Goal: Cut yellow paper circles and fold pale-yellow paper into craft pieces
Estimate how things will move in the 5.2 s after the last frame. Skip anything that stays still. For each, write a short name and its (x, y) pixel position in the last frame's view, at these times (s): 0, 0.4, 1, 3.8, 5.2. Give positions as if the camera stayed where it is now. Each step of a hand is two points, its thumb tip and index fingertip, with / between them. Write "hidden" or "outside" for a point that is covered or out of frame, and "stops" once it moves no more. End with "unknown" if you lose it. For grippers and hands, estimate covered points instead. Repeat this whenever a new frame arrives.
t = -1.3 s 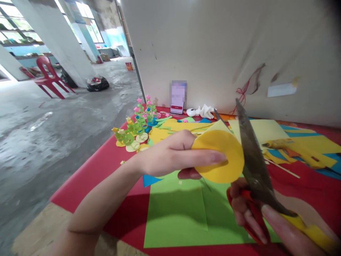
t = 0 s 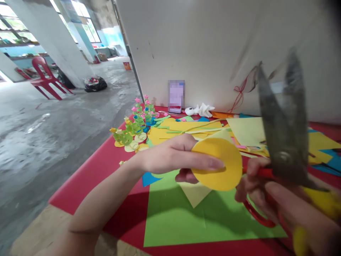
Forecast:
large scissors with red and yellow handles: hidden (264, 150) (298, 144) (249, 184) hidden
yellow paper circle: (217, 164) (226, 197) (235, 179) (214, 150) (215, 153)
pale-yellow paper piece: (221, 135) (236, 178) (253, 168) (223, 124) (227, 128)
left hand: (227, 167)/(187, 179) (241, 204)/(201, 200) (242, 184)/(220, 192) (223, 147)/(209, 175) (232, 152)/(211, 181)

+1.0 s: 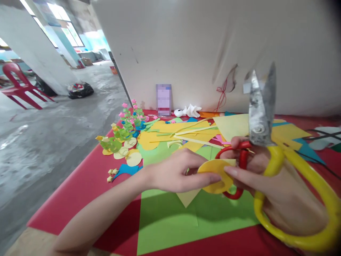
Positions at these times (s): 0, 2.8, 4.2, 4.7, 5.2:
large scissors with red and yellow handles: (261, 139) (227, 179) hidden hidden (228, 178)
yellow paper circle: (215, 176) (190, 151) stops
pale-yellow paper piece: (229, 164) (197, 126) (199, 129) (197, 128) (196, 127)
left hand: (221, 180)/(205, 189) (198, 148)/(188, 175) (204, 151)/(189, 180) (200, 148)/(189, 176) (200, 150)/(189, 178)
right hand: (226, 163)/(228, 147) (208, 188)/(202, 186) unknown

